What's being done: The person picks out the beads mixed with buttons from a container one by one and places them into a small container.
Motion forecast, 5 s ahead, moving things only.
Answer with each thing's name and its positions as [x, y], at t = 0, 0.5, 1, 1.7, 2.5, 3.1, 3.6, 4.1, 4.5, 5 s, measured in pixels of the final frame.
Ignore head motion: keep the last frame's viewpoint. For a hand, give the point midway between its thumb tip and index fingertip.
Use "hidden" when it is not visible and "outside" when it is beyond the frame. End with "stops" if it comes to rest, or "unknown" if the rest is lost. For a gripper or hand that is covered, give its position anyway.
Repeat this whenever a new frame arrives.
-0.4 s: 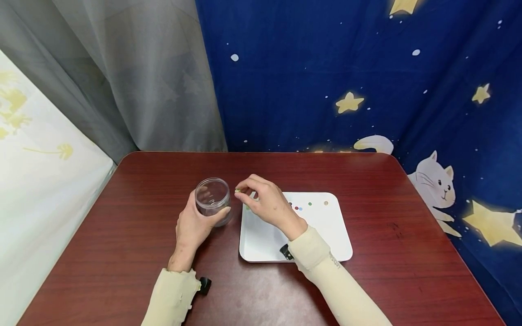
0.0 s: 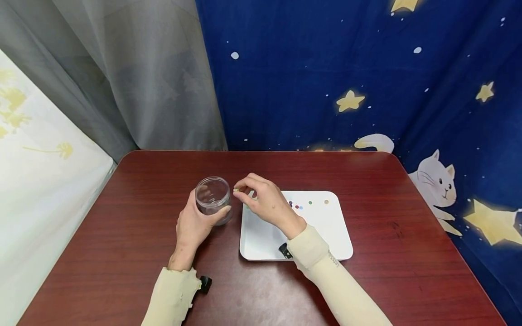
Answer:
green bead: [236, 190] [234, 189] [233, 189] [229, 189] [225, 190] [223, 189] [222, 190] [222, 191] [222, 191] hidden
right hand: [229, 193] [228, 194] [226, 193] [222, 192] [218, 192] stops

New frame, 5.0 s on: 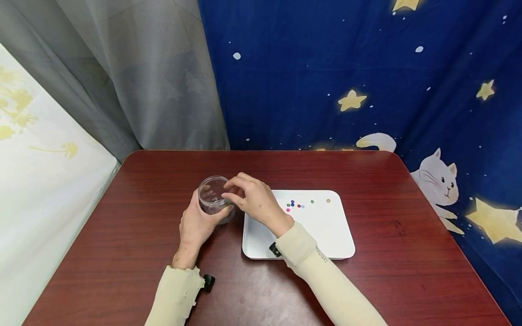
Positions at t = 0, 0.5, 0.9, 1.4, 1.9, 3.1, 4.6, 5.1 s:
right hand: [218, 193] [219, 190] [222, 189] [227, 189] [238, 187] [267, 189] [266, 198] [264, 203]

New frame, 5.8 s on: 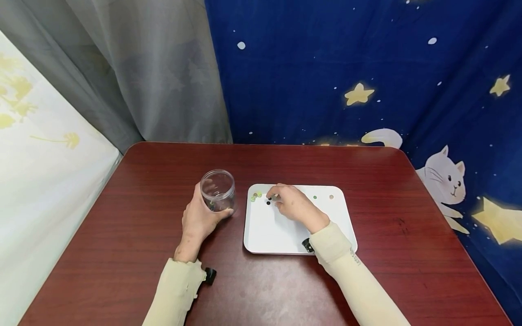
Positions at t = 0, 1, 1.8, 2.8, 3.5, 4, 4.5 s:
pale blue translucent bead: [272, 196] [272, 198] [272, 198] [268, 199] [259, 182] [255, 179] [251, 177]
right hand: [267, 201] [270, 203] [270, 204] [265, 201] [254, 186] [250, 182] [246, 180]

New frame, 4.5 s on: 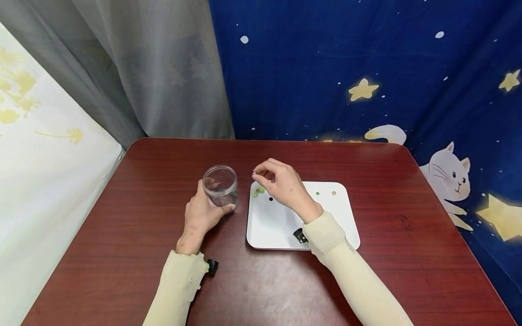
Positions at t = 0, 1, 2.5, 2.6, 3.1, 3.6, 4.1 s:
pale blue translucent bead: [254, 174] [245, 172] [231, 176] hidden hidden hidden hidden
right hand: [249, 177] [239, 174] [225, 179] [226, 179] [232, 175] [254, 168] [270, 161]

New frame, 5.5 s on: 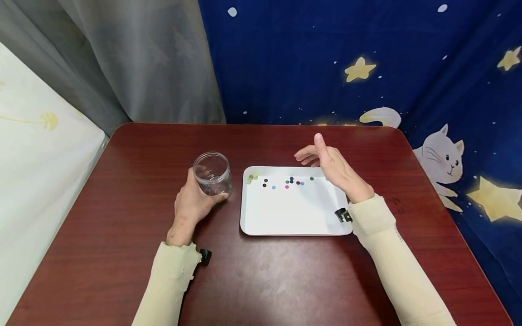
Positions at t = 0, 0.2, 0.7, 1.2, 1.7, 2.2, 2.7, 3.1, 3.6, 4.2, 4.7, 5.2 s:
right hand: [301, 147] [305, 147] [309, 155] [321, 163] [327, 172] [328, 176] [326, 180] [324, 181] stops

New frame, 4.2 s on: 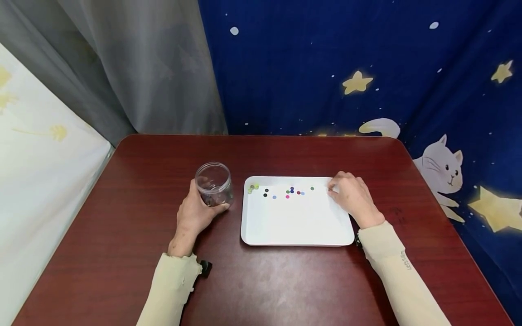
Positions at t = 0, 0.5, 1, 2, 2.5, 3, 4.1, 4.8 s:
peach bead: [329, 188] [328, 190] [329, 190] [322, 181] [316, 178] [310, 173] [293, 168] [285, 168]
left hand: [208, 192] [209, 193] [210, 184] stops
right hand: [325, 192] [324, 193] [325, 193] [318, 185] [313, 180] [306, 175] [288, 170] [280, 170]

